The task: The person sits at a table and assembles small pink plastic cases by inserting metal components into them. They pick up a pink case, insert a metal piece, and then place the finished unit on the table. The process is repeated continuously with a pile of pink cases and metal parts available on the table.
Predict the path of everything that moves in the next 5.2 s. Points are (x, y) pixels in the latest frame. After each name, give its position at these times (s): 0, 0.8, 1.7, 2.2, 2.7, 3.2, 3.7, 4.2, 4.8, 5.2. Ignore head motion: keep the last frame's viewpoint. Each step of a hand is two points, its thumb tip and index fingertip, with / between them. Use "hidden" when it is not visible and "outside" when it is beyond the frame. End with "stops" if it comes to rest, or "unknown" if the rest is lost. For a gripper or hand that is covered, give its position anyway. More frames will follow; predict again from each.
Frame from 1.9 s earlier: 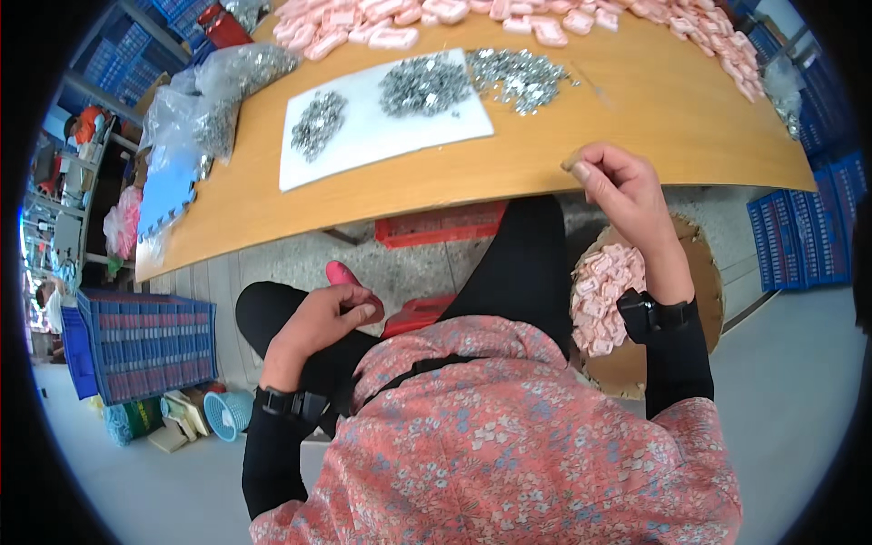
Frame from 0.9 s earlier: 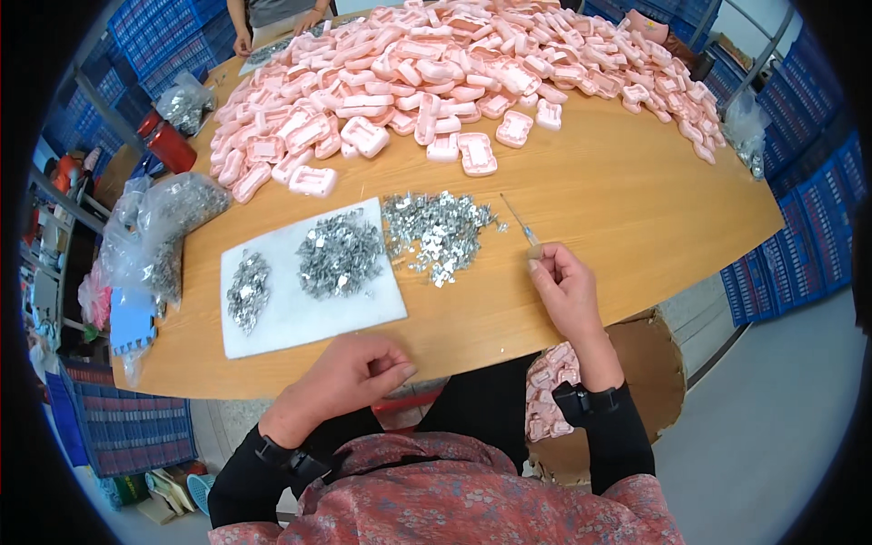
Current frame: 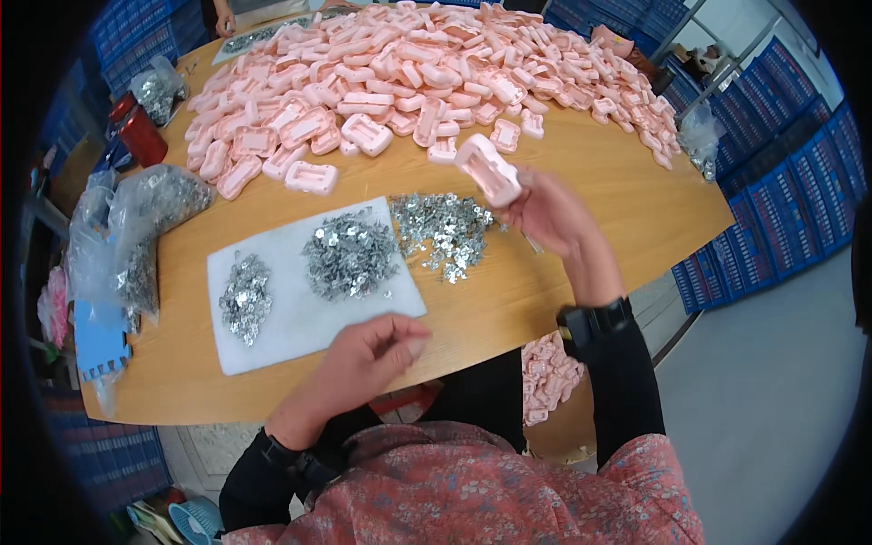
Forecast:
pink plastic case: (488, 170) (402, 296) (364, 331) (365, 323) (363, 300) (364, 297) (358, 297) (365, 303) (373, 319) (370, 325)
left hand: (414, 351)/(423, 338) (393, 299)/(409, 269) (361, 322)/(375, 279) (388, 328)/(386, 279) (394, 308)/(387, 263) (401, 308)/(390, 261) (395, 307)/(387, 263) (398, 316)/(392, 272) (405, 322)/(404, 280) (400, 325)/(397, 286)
right hand: (521, 175)/(495, 175) (443, 313)/(413, 314) (502, 239)/(505, 239) (478, 275)/(475, 260) (419, 325)/(407, 305) (418, 323)/(408, 295) (417, 310)/(418, 286) (418, 313)/(419, 290) (430, 311)/(439, 291) (423, 318)/(429, 295)

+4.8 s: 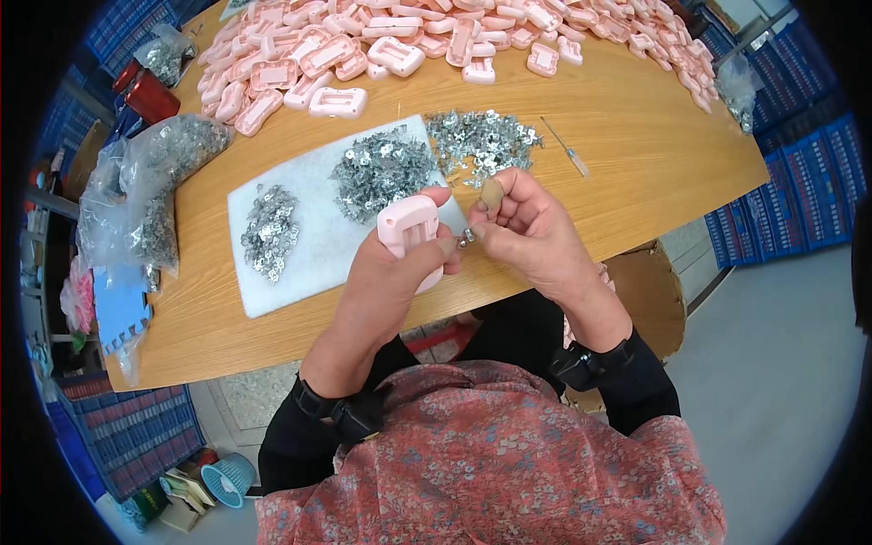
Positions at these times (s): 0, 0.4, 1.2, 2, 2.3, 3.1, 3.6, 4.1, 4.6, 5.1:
pink plastic case: (411, 240) (408, 248) (410, 247) (432, 229) (438, 231) (398, 232) (421, 270) (434, 278) (440, 280) (446, 286)
small metal contact piece: (466, 237) (460, 244) (455, 229) (487, 215) (489, 220) (457, 245) (426, 244) (433, 251) (440, 254) (432, 252)
left hand: (448, 241)/(444, 198) (442, 245)/(436, 206) (380, 203)/(431, 195) (388, 218)/(411, 179) (396, 228)/(423, 189) (343, 196)/(400, 170) (389, 222)/(438, 222) (416, 230)/(455, 256) (414, 226)/(459, 229) (436, 263)/(443, 239)
right hand: (475, 228)/(485, 206) (468, 237)/(473, 211) (465, 236)/(470, 214) (493, 226)/(496, 192) (496, 231)/(500, 193) (465, 255)/(469, 226) (446, 249)/(445, 224) (447, 252)/(446, 231) (446, 250)/(445, 239) (447, 249)/(451, 236)

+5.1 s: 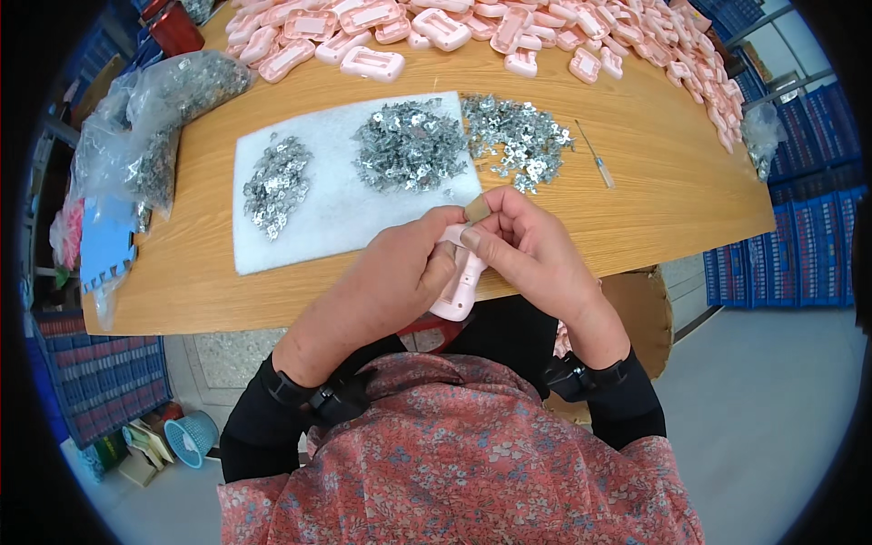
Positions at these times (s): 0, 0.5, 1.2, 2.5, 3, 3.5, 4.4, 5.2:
pink plastic case: (458, 272) (409, 244) (443, 222) (288, 278) (283, 268) (290, 267) (329, 222) (330, 210)
left hand: (451, 246)/(462, 223) (409, 208)/(447, 214) (428, 210)/(441, 179) (319, 265)/(334, 227) (319, 252)/(322, 213) (327, 254)/(327, 218) (381, 227)/(371, 180) (375, 216)/(357, 171)
right hand: (468, 234)/(472, 222) (468, 244)/(461, 221) (450, 271)/(481, 216) (398, 184)/(386, 169) (390, 189)/(379, 177) (379, 195)/(368, 181) (393, 227)/(392, 200) (393, 216)/(391, 185)

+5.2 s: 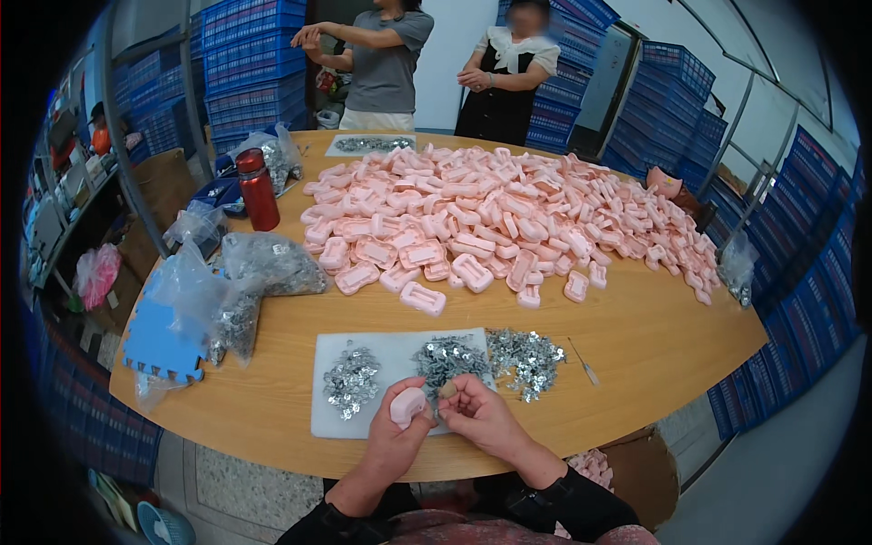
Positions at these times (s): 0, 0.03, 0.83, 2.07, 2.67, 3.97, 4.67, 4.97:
pink plastic case: (409, 407) (410, 408) (391, 385) stops
left hand: (429, 413)/(417, 381) (430, 413)/(418, 382) (403, 385)/(386, 353) (453, 330)/(460, 314) (457, 180)/(464, 224) (387, 427)/(385, 434) (411, 413)/(423, 401) (392, 444)/(393, 436)
right hand: (442, 414)/(441, 394) (442, 414)/(442, 394) (446, 394)/(439, 383) (407, 319)/(407, 274) (478, 243)/(432, 243) (613, 164)/(607, 168) (476, 359)/(466, 321) (485, 401)/(484, 390)

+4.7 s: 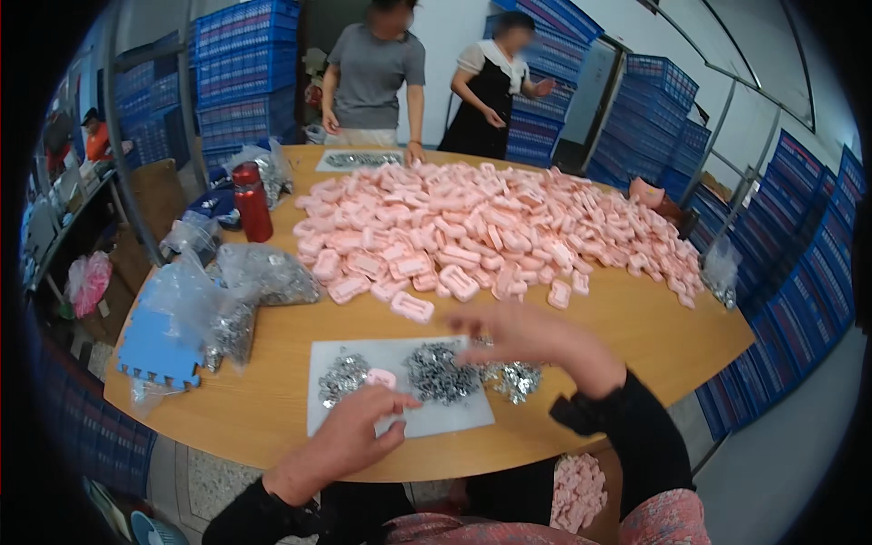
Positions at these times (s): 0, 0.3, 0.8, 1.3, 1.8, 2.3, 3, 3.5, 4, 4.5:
pink plastic case: (380, 386) (380, 386) (379, 394) (404, 390) (426, 466) (396, 449) (427, 416) (422, 417) (412, 415) (409, 409)
small metal contact piece: hidden hidden hidden hidden hidden (466, 401) (448, 411) (437, 414) hidden hidden
left hand: (401, 413)/(412, 401) (384, 445)/(384, 437) (384, 410)/(371, 382) (394, 411)/(389, 365) (436, 453)/(449, 446) (398, 436)/(415, 425) (444, 426)/(436, 393) (434, 426)/(427, 392) (424, 418)/(418, 390) (420, 411)/(412, 387)
right hand: (461, 360)/(451, 325) (471, 401)/(470, 391) (485, 421)/(484, 417) (480, 420)/(479, 403) (452, 467)/(441, 449) (474, 406)/(475, 396) (455, 420)/(463, 410) (448, 427)/(454, 417) (441, 427)/(446, 416) (440, 421)/(444, 408)

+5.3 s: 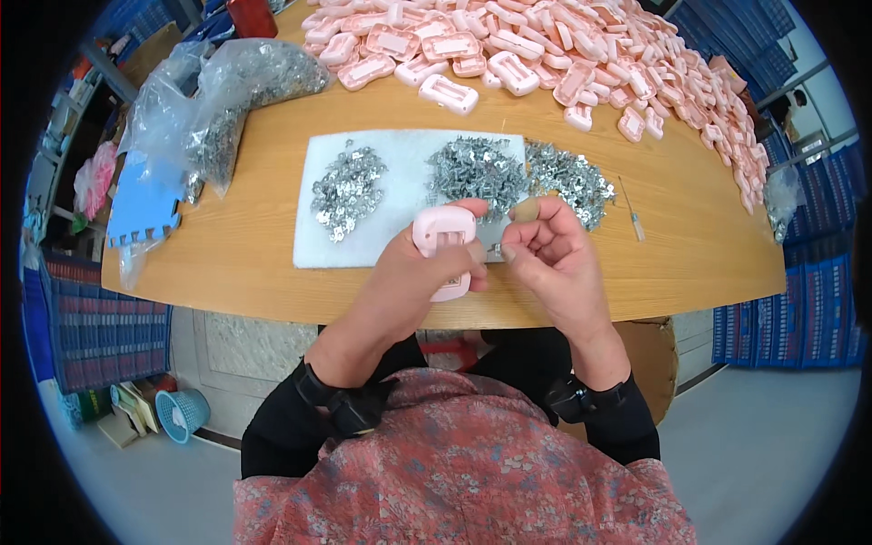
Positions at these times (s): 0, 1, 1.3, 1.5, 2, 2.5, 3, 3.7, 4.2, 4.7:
pink plastic case: (446, 251) (450, 283) (455, 284) (456, 286) (456, 291) (464, 301) (466, 305) (469, 301) (468, 301) (464, 295)
small metal contact piece: (495, 249) (462, 254) (466, 257) (467, 259) (465, 265) hidden hidden hidden hidden hidden
left hand: (473, 240)/(484, 214) (427, 222)/(489, 245) (438, 223)/(492, 252) (443, 228)/(490, 256) (444, 232)/(489, 262) (456, 240)/(498, 279) (456, 243)/(499, 285) (457, 240)/(502, 284) (457, 241)/(500, 286) (454, 235)/(497, 272)
right hand: (507, 251)/(515, 214) (475, 255)/(482, 229) (476, 257)/(480, 232) (479, 259)/(476, 237) (481, 258)/(487, 230) (481, 267)/(480, 258) (482, 270)/(475, 262) (484, 262)/(477, 258) (481, 264)/(471, 261) (484, 262)/(473, 248)

